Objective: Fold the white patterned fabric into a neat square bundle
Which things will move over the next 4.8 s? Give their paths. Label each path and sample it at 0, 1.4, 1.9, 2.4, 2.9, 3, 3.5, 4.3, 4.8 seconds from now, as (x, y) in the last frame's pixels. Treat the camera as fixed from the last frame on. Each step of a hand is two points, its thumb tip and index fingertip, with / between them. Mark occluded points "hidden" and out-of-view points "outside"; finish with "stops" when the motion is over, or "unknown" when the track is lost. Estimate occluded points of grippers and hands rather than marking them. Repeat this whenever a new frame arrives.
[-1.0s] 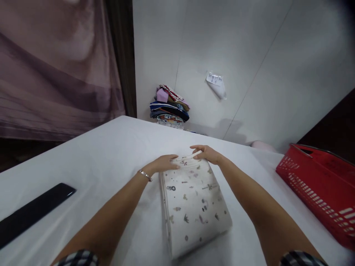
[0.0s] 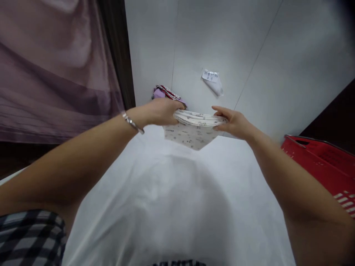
white patterned fabric: (195, 129) (188, 176) (188, 177) (188, 177) (188, 177) (188, 177) (188, 176) (184, 180) (182, 179)
left hand: (177, 124)/(181, 117) (183, 199)/(184, 198) (182, 201)/(181, 202) (183, 197)/(180, 201) (181, 199)/(179, 201) (181, 200)/(178, 203) (176, 205)/(176, 201) (166, 186)/(167, 188) (170, 180)/(166, 182)
right hand: (214, 130)/(211, 112) (203, 200)/(200, 199) (206, 201)/(202, 203) (204, 203)/(201, 201) (206, 202)/(202, 201) (206, 203)/(201, 202) (204, 205)/(201, 203) (197, 208)/(192, 202) (186, 185)/(182, 185)

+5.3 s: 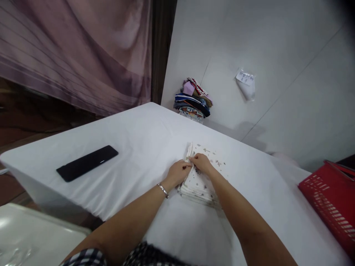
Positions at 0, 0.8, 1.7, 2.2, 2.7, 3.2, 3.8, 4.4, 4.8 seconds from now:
right hand: (191, 158)/(194, 162) (195, 160)/(196, 160) (203, 162)/(201, 162) (214, 173)/(211, 170) (215, 174)/(213, 170) (215, 174)/(214, 169) (221, 169)/(220, 164) stops

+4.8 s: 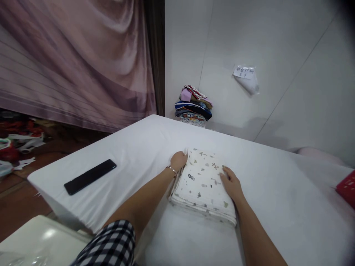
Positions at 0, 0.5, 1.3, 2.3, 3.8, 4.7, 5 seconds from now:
left hand: (187, 155)/(185, 158) (188, 151)/(186, 155) (187, 158)/(187, 156) (183, 173)/(180, 176) (179, 184)/(174, 186) (183, 178)/(175, 186) (180, 181)/(175, 185)

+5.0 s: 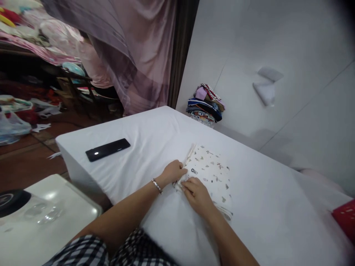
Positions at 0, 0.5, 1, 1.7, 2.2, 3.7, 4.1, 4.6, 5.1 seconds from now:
left hand: (186, 171)/(181, 173) (194, 161)/(190, 162) (190, 160)/(190, 157) (195, 154)/(193, 146) (196, 152)/(192, 143) (198, 150)/(196, 142) (200, 149)/(197, 142) (199, 142)/(197, 141) unknown

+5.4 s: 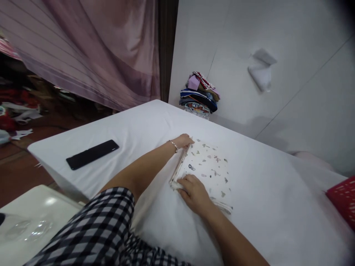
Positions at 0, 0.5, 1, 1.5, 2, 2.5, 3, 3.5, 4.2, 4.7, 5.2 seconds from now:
white patterned fabric: (205, 171) (206, 170) (208, 172) (207, 173) (206, 172) (203, 171) (201, 171) (198, 173) (198, 172) (200, 171) (204, 170)
left hand: (195, 144)/(191, 137) (191, 151)/(188, 140) (188, 167)/(188, 152) (186, 169)/(184, 153) (183, 170)/(181, 162) (180, 170)/(181, 164) (177, 173)/(179, 160) (177, 174)/(180, 166) (177, 173)/(180, 168) (178, 173)/(180, 167) (179, 171)/(178, 161)
right hand: (181, 190)/(176, 184) (180, 190)/(176, 184) (180, 191)/(175, 185) (181, 191)/(176, 185) (179, 186)/(178, 186) (178, 186)/(176, 188) (180, 192)/(175, 189) (194, 154)/(191, 151) (188, 145)/(189, 140) (186, 155)/(187, 148) (224, 170)/(226, 163)

